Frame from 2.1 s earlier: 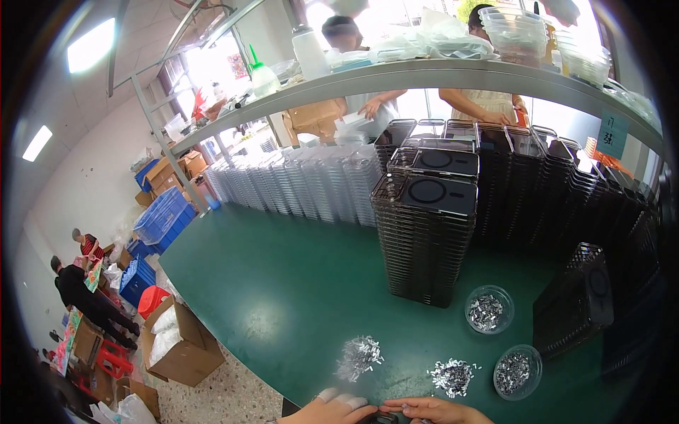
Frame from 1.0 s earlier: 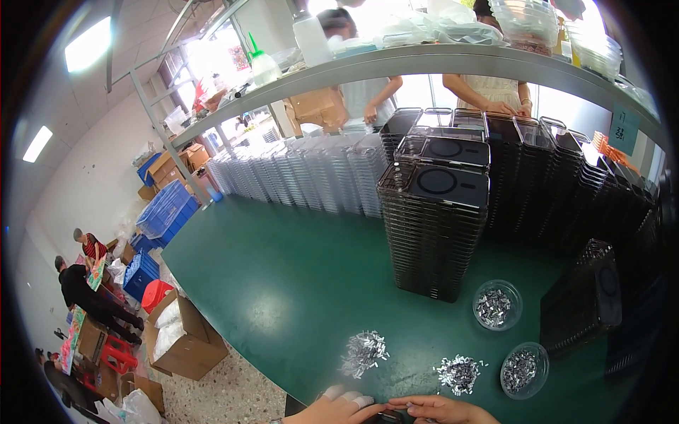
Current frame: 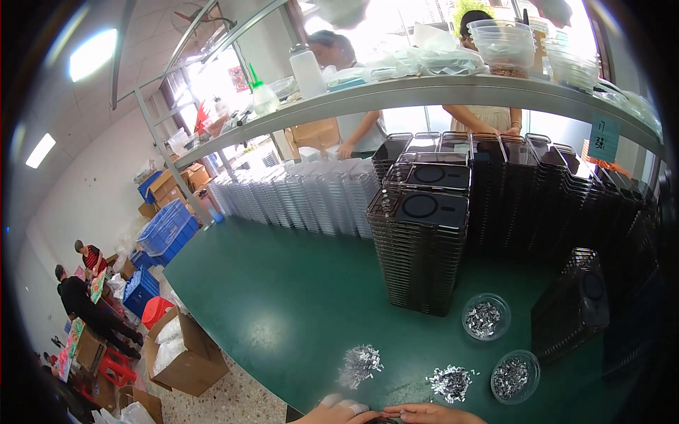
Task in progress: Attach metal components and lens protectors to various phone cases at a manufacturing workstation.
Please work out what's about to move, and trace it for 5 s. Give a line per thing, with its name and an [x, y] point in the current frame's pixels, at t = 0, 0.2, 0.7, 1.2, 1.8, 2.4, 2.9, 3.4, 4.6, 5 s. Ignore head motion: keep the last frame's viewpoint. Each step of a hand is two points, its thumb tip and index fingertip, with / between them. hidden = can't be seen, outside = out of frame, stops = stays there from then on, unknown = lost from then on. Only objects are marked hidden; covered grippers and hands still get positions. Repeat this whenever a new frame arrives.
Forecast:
clear phone case with dark back: hidden hidden hidden hidden outside [296, 337] [343, 329] [342, 334] [353, 372] [355, 374]
pale blue pen-like tool: hidden hidden hidden hidden outside [459, 410] [450, 404] [441, 406] [387, 360] [389, 360]
left hand: [349, 423]/[372, 410] outside/[372, 410] outside/[372, 412] [353, 423]/[373, 410] outside/[373, 411] [265, 320]/[309, 313] [323, 304]/[348, 304] [329, 312]/[340, 305] [359, 352]/[365, 348] [360, 353]/[361, 350]
right hand: [397, 414]/[382, 410] [397, 415]/[382, 410] [400, 415]/[386, 408] [401, 418]/[384, 412] [400, 418]/[386, 406] [446, 406]/[448, 404] [442, 403]/[447, 403] [434, 403]/[437, 401] [384, 359]/[376, 353] [385, 361]/[379, 352]

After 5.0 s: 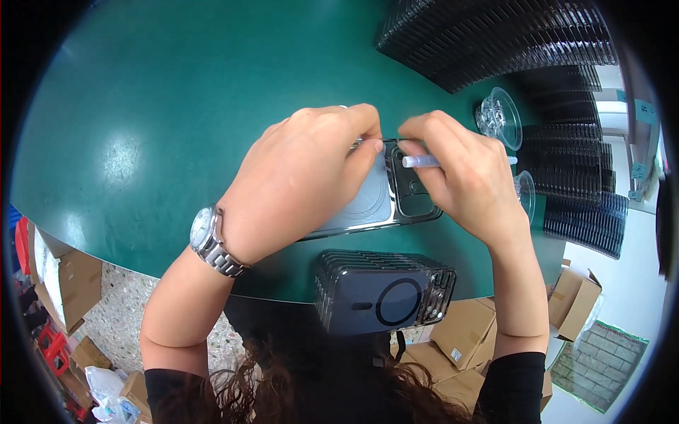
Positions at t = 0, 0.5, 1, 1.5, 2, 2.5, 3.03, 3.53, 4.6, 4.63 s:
clear phone case with dark back: [359, 191] [370, 203] [367, 197] [302, 78] [335, 114] [331, 123] [338, 165] [329, 168] [380, 206] [382, 197]
pale blue pen-like tool: [437, 161] [441, 161] [515, 190] [436, 162] [413, 165] [404, 163] [397, 117] [382, 108] [567, 220] [569, 225]
left hand: [370, 144]/[364, 137] [382, 152]/[381, 142] [377, 143]/[372, 136] [281, 32]/[288, 30] [323, 60]/[319, 55] [323, 69]/[315, 62] [339, 115]/[338, 109] [340, 120]/[321, 115] [352, 233]/[336, 164] [350, 232]/[332, 162]
right hand: [414, 160]/[418, 143] [416, 164]/[411, 134] [410, 160]/[406, 140] [419, 161]/[420, 152] [399, 170]/[402, 164] [395, 170]/[397, 162] [390, 120]/[397, 110] [372, 117]/[377, 105] [448, 170]/[479, 134] [458, 167]/[491, 131]

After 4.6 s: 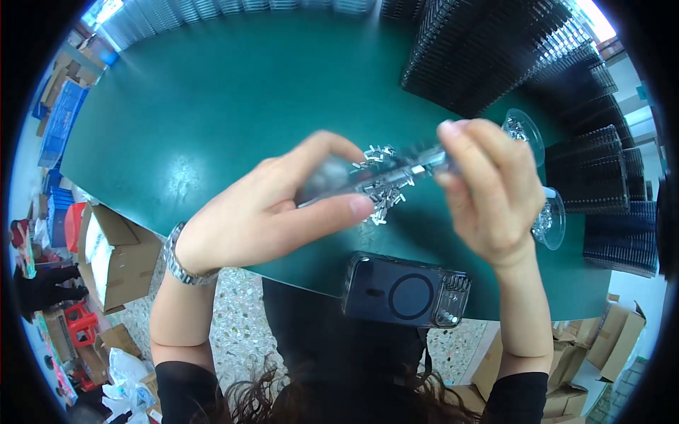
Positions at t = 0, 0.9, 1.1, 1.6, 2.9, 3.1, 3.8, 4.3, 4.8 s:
clear phone case with dark back: [371, 177] [291, 175] stops
clear phone case with dark back: [407, 294] [421, 297] [420, 294] [423, 200] [416, 257] [416, 263] [349, 190] [364, 211] [361, 218]
pale blue pen-like tool: [545, 193] [413, 194] [412, 186] [540, 231] [460, 225] [445, 225] [518, 198] [473, 197] [479, 198]
left hand: [357, 210]/[353, 168] [387, 329]/[428, 281] [389, 327]/[429, 272] [400, 196]/[428, 163] [409, 217]/[418, 209] [412, 224]/[421, 214] [343, 137]/[350, 125] [357, 163]/[359, 160] [362, 172]/[364, 167]
right hand: [436, 159]/[446, 124] [403, 194]/[408, 188] [406, 190]/[408, 185] [517, 201]/[517, 196] [457, 226]/[457, 211] [450, 236]/[449, 210] [506, 198]/[503, 188] [473, 202]/[474, 200] [468, 201]/[471, 197]

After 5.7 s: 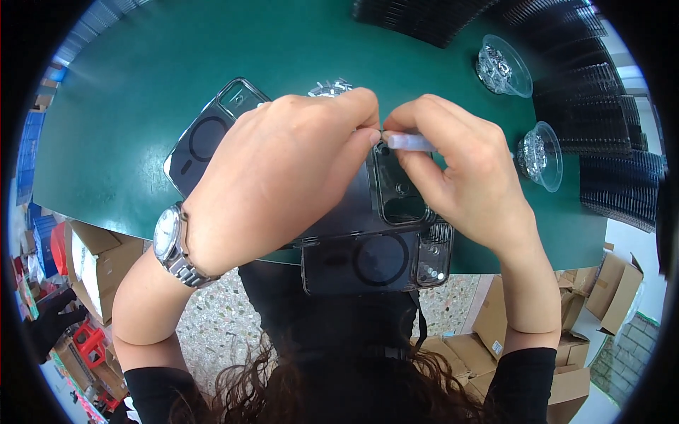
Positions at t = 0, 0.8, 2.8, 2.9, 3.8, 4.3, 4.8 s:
clear phone case with dark back: [352, 201] [364, 189] [210, 141] stops
clear phone case with dark back: hidden hidden [416, 206] [422, 205] [323, 171] [343, 200] [354, 211]
pale blue pen-like tool: [419, 143] [406, 127] [490, 197] [493, 196] [468, 139] [411, 166] [425, 163]
left hand: [359, 135]/[353, 128] [377, 126]/[368, 123] [331, 222]/[382, 199] [346, 236]/[398, 224] [276, 128]/[296, 113] [336, 143]/[341, 136] [353, 155]/[343, 149]
right hand: [405, 143]/[400, 127] [409, 139]/[415, 127] [452, 265]/[439, 165] [456, 257]/[441, 164] [462, 141]/[462, 135] [415, 160]/[412, 142] [413, 166]/[409, 152]

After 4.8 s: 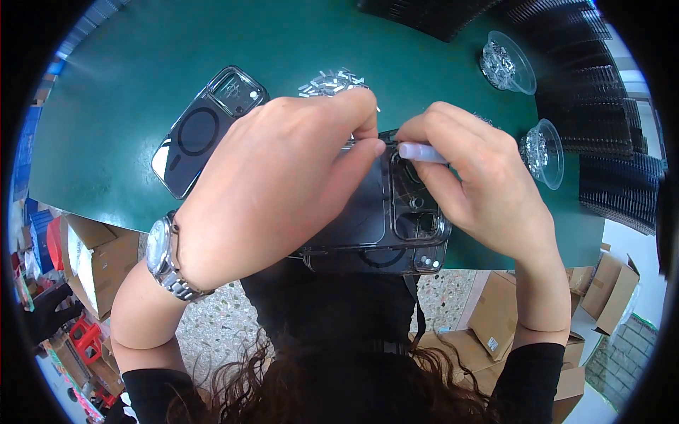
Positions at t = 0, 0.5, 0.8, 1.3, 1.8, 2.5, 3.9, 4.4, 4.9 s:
clear phone case with dark back: [355, 201] [368, 214] [370, 206] [242, 146] [231, 149] [277, 185] [334, 201] [332, 204] [340, 212]
pale blue pen-like tool: [430, 154] [418, 167] [403, 151] [430, 93] [394, 98] [358, 132] [523, 143] [408, 135] [438, 127]
left hand: [356, 143]/[345, 137] [375, 159]/[348, 150] [368, 149]/[352, 146] [207, 108]/[216, 108] [201, 121]/[207, 116] [282, 128]/[280, 122] [336, 144]/[337, 134] [332, 136]/[333, 126] [339, 139]/[340, 137]
right hand: [417, 156]/[414, 142] [427, 176]/[414, 132] [419, 169]/[414, 145] [411, 100]/[411, 90] [383, 98]/[381, 91] [359, 132]/[349, 112] [390, 156]/[378, 121] [397, 151]/[384, 120] [396, 142]/[404, 147]

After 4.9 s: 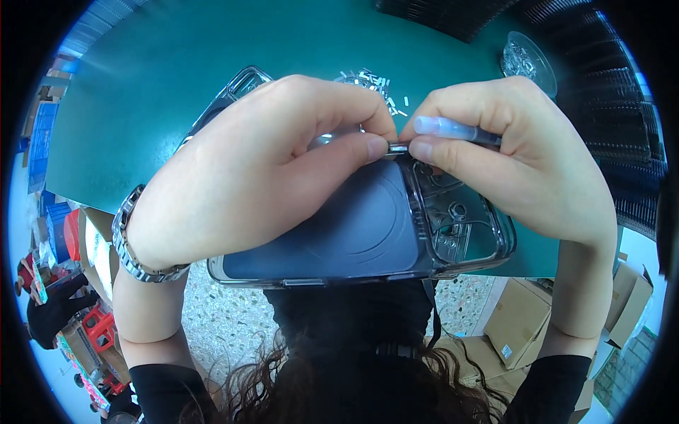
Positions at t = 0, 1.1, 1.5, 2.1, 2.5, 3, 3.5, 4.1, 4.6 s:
clear phone case with dark back: [361, 217] [375, 216] [379, 218] [345, 166] [206, 114] [223, 126] [217, 132] stops
clear phone case with dark back: hidden hidden hidden hidden [386, 175] [381, 176] [391, 135] [303, 200] [347, 210]
pale blue pen-like tool: [462, 131] [422, 159] [577, 178] [605, 161] [477, 162] [479, 186] [493, 154] [427, 109] [416, 147]
left hand: [361, 142]/[362, 139] [368, 153]/[370, 143] [365, 156]/[379, 143] [366, 215]/[353, 137] [217, 135]/[183, 78] [236, 171]/[203, 92] [347, 135]/[382, 108] [280, 140]/[286, 128] [326, 159]/[327, 150]
right hand: [419, 146]/[426, 151] [433, 175]/[420, 127] [429, 169]/[418, 136] [437, 147]/[434, 94] [471, 178]/[461, 138] [458, 179]/[452, 152] [453, 147]/[451, 125] [424, 107]/[413, 97] [405, 148]/[401, 130]

